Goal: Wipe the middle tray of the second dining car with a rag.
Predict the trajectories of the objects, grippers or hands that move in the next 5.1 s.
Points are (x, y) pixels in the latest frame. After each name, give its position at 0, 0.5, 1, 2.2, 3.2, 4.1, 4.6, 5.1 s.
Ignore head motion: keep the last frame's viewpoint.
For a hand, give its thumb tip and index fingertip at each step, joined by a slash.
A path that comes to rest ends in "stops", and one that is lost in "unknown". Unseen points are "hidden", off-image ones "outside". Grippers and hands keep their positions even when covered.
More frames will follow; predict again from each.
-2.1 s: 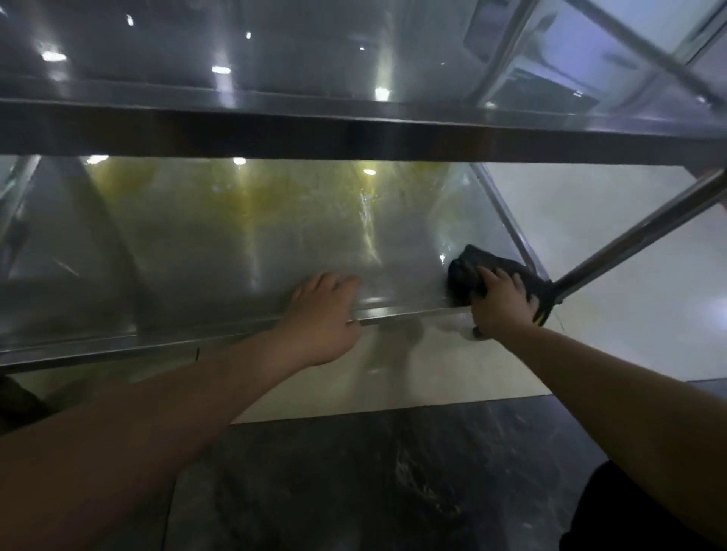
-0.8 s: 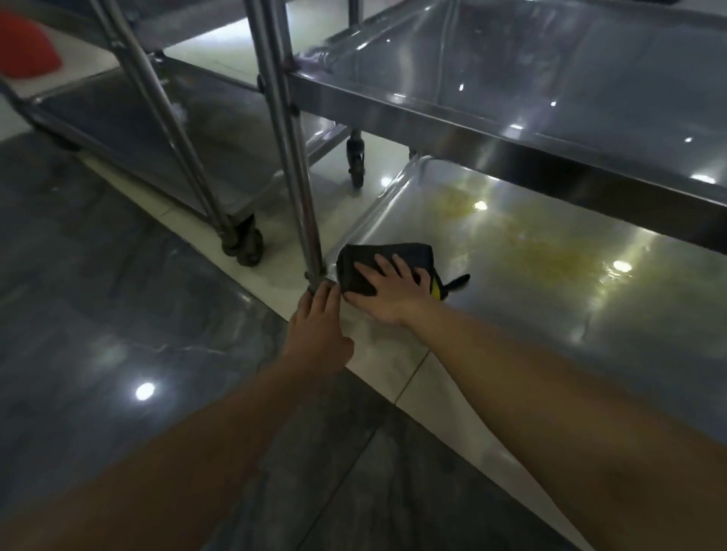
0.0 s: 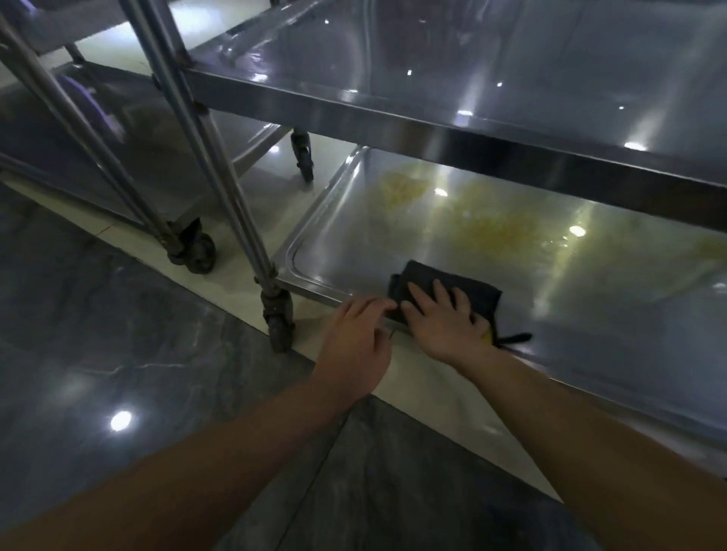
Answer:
dark gray and yellow rag: (448, 299) (401, 291) (340, 254) (514, 300) (504, 317) (514, 281) (463, 258) (601, 319)
left hand: (376, 330)/(391, 300) (421, 307)/(412, 279) (354, 266)/(346, 241) (509, 331)/(517, 298) (506, 357)/(509, 318) (530, 311)/(523, 277) (473, 279)/(466, 250) (614, 350)/(606, 322)
right hand: (403, 303)/(407, 283) (516, 367)/(518, 328) (509, 387)/(518, 331) (533, 401)/(530, 338) (567, 375)/(564, 358) (602, 386)/(586, 381) (617, 377)/(617, 380) (634, 357)/(629, 368)

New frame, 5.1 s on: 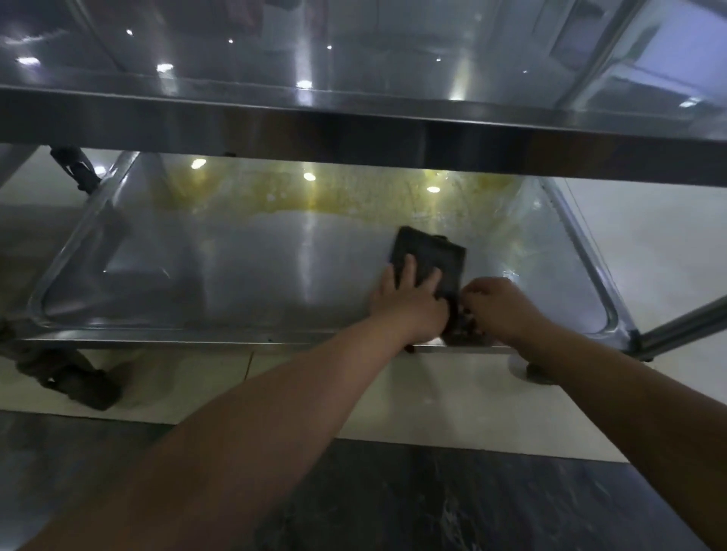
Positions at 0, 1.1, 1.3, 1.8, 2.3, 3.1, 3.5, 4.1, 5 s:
dark gray and yellow rag: (427, 269) (562, 257) (501, 243) (400, 230) (484, 226) (565, 271) (250, 230) (404, 253) (284, 218)
left hand: (442, 295)/(433, 269) (326, 321)/(328, 291) (325, 321)/(327, 292) (326, 323)/(328, 297) (325, 323)/(325, 297) (234, 284)/(216, 259) (205, 300)/(182, 268) (280, 335)/(258, 300) (201, 391)/(192, 342)
right hand: (456, 296)/(455, 308) (541, 280)/(568, 257) (480, 267)/(497, 238) (411, 257)/(412, 228) (461, 245)/(477, 223) (518, 272)/(549, 271) (236, 261)/(245, 236) (380, 276)/(407, 261) (267, 238)/(284, 229)

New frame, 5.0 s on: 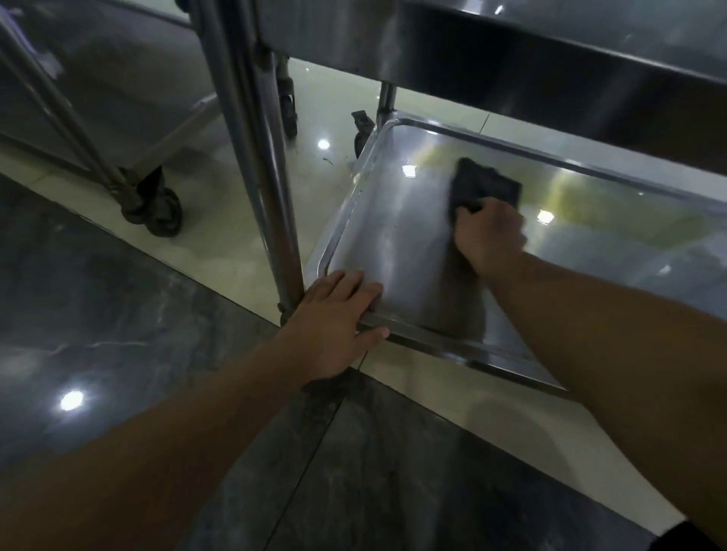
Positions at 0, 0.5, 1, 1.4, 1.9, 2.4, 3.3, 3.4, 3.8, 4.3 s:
dark gray and yellow rag: (485, 195) (355, 203) (608, 230) (478, 217) outside (673, 341) (614, 376) (608, 389) (569, 372) (451, 170)
left hand: (387, 326)/(381, 280) (376, 318)/(371, 269) (354, 277)/(356, 237) (461, 273)/(458, 239) (519, 314)/(503, 275) (510, 316)/(499, 274) (551, 345)/(569, 328) (548, 353)/(565, 340) (545, 329)/(532, 324) (358, 265)/(346, 213)
right hand: (464, 209)/(475, 207) (369, 233)/(361, 210) (583, 244)/(600, 237) (481, 248)/(478, 230) outside (661, 375)/(672, 344) (686, 423)/(623, 373) (652, 413)/(605, 384) (624, 410)/(578, 382) (460, 181)/(455, 162)

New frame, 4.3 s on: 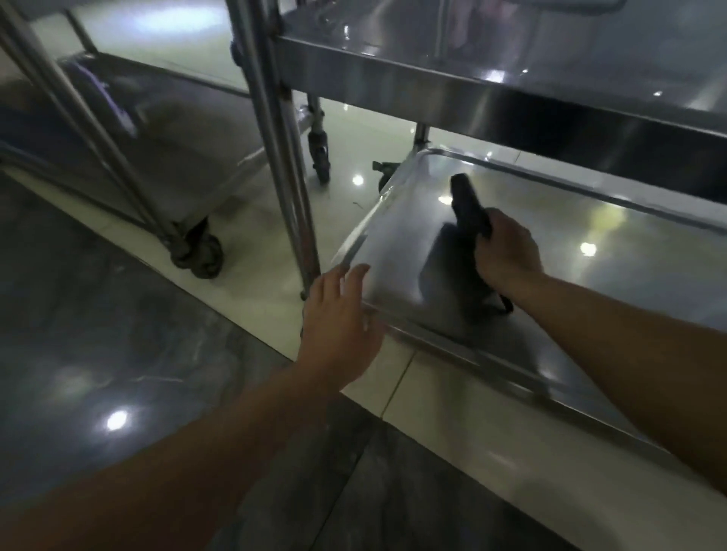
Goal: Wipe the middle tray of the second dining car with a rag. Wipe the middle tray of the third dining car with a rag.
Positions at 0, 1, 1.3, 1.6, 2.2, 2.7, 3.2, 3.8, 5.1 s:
dark gray and yellow rag: (474, 222) (549, 367) outside outside outside hidden hidden hidden hidden
left hand: (379, 316)/(368, 266) (457, 400)/(470, 344) (588, 465)/(620, 403) (619, 498)/(645, 445) outside unknown
right hand: (482, 232)/(477, 213) (592, 416)/(540, 371) outside outside outside unknown

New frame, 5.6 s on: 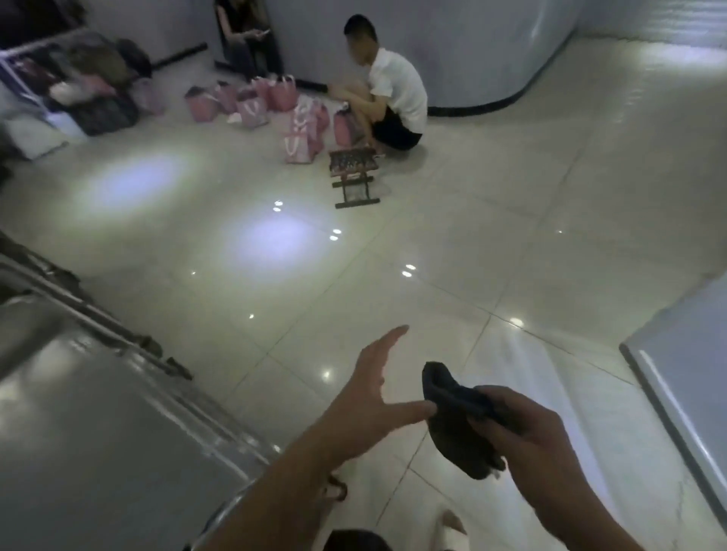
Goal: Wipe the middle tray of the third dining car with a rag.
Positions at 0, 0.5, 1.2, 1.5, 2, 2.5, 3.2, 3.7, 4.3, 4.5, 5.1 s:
dark gray and yellow rag: (461, 420) (356, 202) (212, 171) (192, 162) (221, 249) (285, 389) (303, 520) (298, 530) (264, 462) (266, 506) (231, 426)
left hand: (440, 403)/(413, 329) (337, 209)/(329, 195) (202, 170)/(191, 175) (169, 168)/(159, 177) (212, 259)/(218, 269) (278, 391)/(286, 397) (288, 509)/(284, 533) (283, 519)/(279, 544) (264, 450)/(251, 464) (256, 493)/(248, 516) (237, 413)/(221, 422)
right hand: (475, 424)/(462, 402) (374, 197)/(361, 184) (211, 158)/(199, 159) (175, 136)/(164, 173) (218, 239)/(208, 252) (266, 371)/(263, 378) (254, 414)/(232, 435) (260, 408)/(236, 433) (241, 407)/(225, 423) (219, 386)/(197, 398) (221, 385)/(195, 399)

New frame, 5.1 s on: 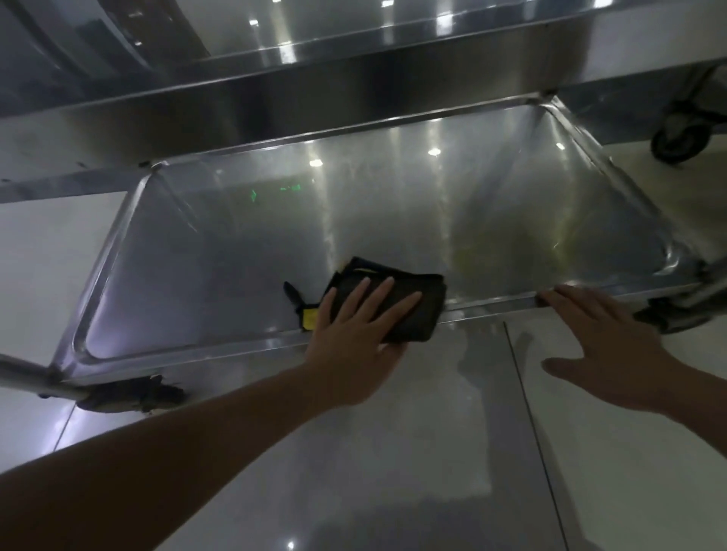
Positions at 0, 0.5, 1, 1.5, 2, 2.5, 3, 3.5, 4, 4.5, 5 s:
dark gray and yellow rag: (381, 303) (296, 287) (321, 232) (397, 273) (512, 187) (497, 288) (448, 229) (561, 250) (433, 282) (357, 365) hidden
left hand: (403, 338)/(414, 291) (307, 315)/(313, 278) (350, 244)/(345, 214) (414, 294)/(418, 258) (554, 201)/(540, 178) (502, 327)/(523, 298) (474, 249)/(476, 216) (594, 279)/(598, 246) (448, 320)/(470, 287) (344, 302)/(371, 310) unknown
right hand: (536, 361)/(541, 283) (508, 371)/(511, 294) (488, 381)/(478, 300) (557, 396)/(562, 310) (552, 392)/(563, 308) (546, 387)/(561, 309) (553, 388)/(561, 306) (562, 398)/(562, 308) (569, 389)/(572, 307) (409, 461)/(418, 323) unknown

